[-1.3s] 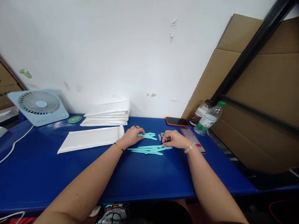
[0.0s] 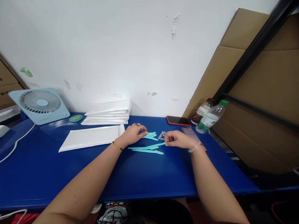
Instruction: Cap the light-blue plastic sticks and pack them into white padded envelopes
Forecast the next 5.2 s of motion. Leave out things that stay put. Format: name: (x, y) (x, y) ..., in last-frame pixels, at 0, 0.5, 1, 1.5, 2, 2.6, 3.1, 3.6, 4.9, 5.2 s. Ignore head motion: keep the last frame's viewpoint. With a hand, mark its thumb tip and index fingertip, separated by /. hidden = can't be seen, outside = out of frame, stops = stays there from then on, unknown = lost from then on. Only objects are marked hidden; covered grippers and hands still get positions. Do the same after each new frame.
light-blue plastic stick: hidden (148, 151) (148, 151) (148, 151) (147, 151) (148, 129) (148, 130) (149, 135) (152, 151) (152, 151)
left hand: (147, 134)/(147, 133) (144, 136)/(144, 135) (147, 138)/(147, 133) (146, 136)/(146, 133) (149, 138)/(148, 133) (147, 129)/(146, 133) (147, 133)/(148, 133) (151, 137)/(152, 138) (147, 133)/(147, 132) (146, 132)/(146, 133)
right hand: (165, 145)/(167, 144) (163, 136)/(164, 136) (155, 146)/(156, 146) (163, 136)/(164, 137) (158, 151)/(159, 150) (166, 130)/(165, 127) (163, 126)/(163, 129) (157, 133)/(158, 136) (163, 132)/(164, 133) (162, 133)/(160, 134)

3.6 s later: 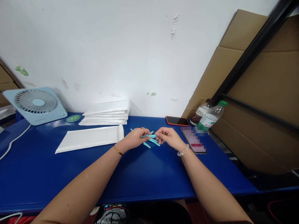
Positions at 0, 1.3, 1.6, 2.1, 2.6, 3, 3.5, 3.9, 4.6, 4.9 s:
light-blue plastic stick: (148, 136) (151, 153) stops
left hand: (150, 138)/(151, 138) (146, 133)/(146, 133) (145, 133)/(146, 133) (144, 133)/(145, 134) (151, 145)/(150, 144) (146, 138)/(146, 137) (146, 136)/(144, 137) (146, 136)/(144, 136) (143, 140)/(142, 137) (140, 135)/(140, 138)
right hand: (157, 134)/(157, 137) (163, 132)/(163, 134) (161, 134)/(160, 134) (162, 133)/(160, 134) (161, 142)/(159, 144) (165, 139)/(164, 139) (165, 138)/(165, 137) (163, 135)/(163, 133) (158, 137)/(159, 136) (161, 137)/(161, 137)

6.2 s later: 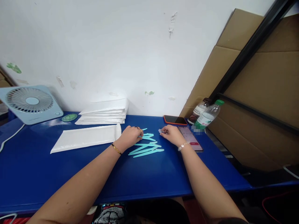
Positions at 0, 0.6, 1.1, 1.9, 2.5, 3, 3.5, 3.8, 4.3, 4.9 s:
left hand: (142, 137)/(141, 137) (142, 129)/(141, 133) (141, 129)/(140, 133) (142, 131)/(142, 134) (144, 138)/(144, 139) (141, 134)/(138, 138) (142, 133)/(140, 137) (144, 135)/(142, 139) (140, 134)/(139, 134) (140, 134)/(139, 136)
right hand: (162, 133)/(162, 133) (160, 133)/(160, 133) (161, 130)/(160, 131) (158, 133)/(157, 131) (164, 134)/(164, 134) (163, 136)/(163, 136) (158, 135)/(158, 135) (156, 138)/(155, 137) (159, 131)/(161, 132) (159, 135)/(158, 135)

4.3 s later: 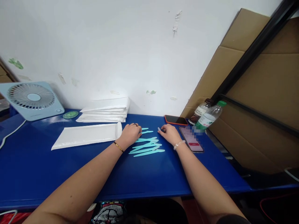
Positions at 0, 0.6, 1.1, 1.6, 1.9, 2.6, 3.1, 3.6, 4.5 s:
small clear plastic cap: hidden hidden hidden hidden hidden hidden (162, 131) (158, 127) (153, 132)
left hand: (140, 134)/(140, 133) (140, 133)/(140, 135) (141, 134)/(140, 135) (139, 133)/(138, 135) (140, 133)/(139, 136) (144, 135)/(143, 136) (138, 131)/(136, 131) (140, 129)/(138, 130) (148, 136)/(145, 131)
right hand: (160, 131)/(162, 131) (159, 135)/(159, 135) (158, 136)/(156, 135) (160, 134)/(158, 135) (159, 135)/(157, 136) (161, 134)/(159, 135) (162, 131)/(164, 132) (160, 128)/(158, 126) (155, 130)/(154, 132)

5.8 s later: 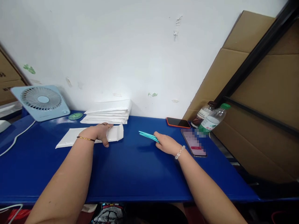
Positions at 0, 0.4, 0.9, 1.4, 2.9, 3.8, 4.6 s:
white padded envelope: hidden (117, 137) (127, 137) (127, 127) (157, 120) stops
white padded envelope: (109, 107) (109, 107) (109, 107) (109, 107) (109, 107) (106, 105) (137, 118)
right hand: (158, 143)/(155, 140) (159, 141)/(156, 138) (153, 130)/(150, 129) (155, 124)/(151, 109) (171, 118)/(170, 121) (125, 104)/(127, 107) (163, 131)/(156, 129)

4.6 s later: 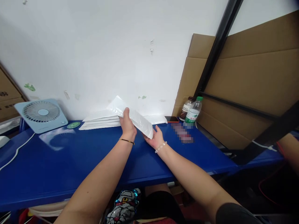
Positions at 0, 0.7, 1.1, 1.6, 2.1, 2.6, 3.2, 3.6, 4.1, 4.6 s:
white padded envelope: (131, 117) (120, 115) (94, 123) (95, 137) stops
bunch of light-blue plastic sticks: hidden (151, 130) (147, 133) (142, 136) (146, 136) (143, 134) stops
left hand: (128, 108)/(127, 105) (113, 107)/(113, 104) (84, 118)/(88, 113) (84, 139)/(81, 138) (145, 141)/(143, 131) (139, 130)/(140, 132) (140, 135)/(138, 135) (139, 133)/(137, 135) (137, 133)/(137, 132) (139, 132)/(140, 132)
right hand: (154, 125)/(148, 124) (151, 121)/(152, 127) (154, 124)/(157, 130) (149, 128)/(150, 132) (149, 134)/(148, 133) (149, 128)/(149, 127) (146, 134)/(148, 134) (149, 131)/(151, 132) (152, 130)/(153, 130) (152, 136)/(153, 135)

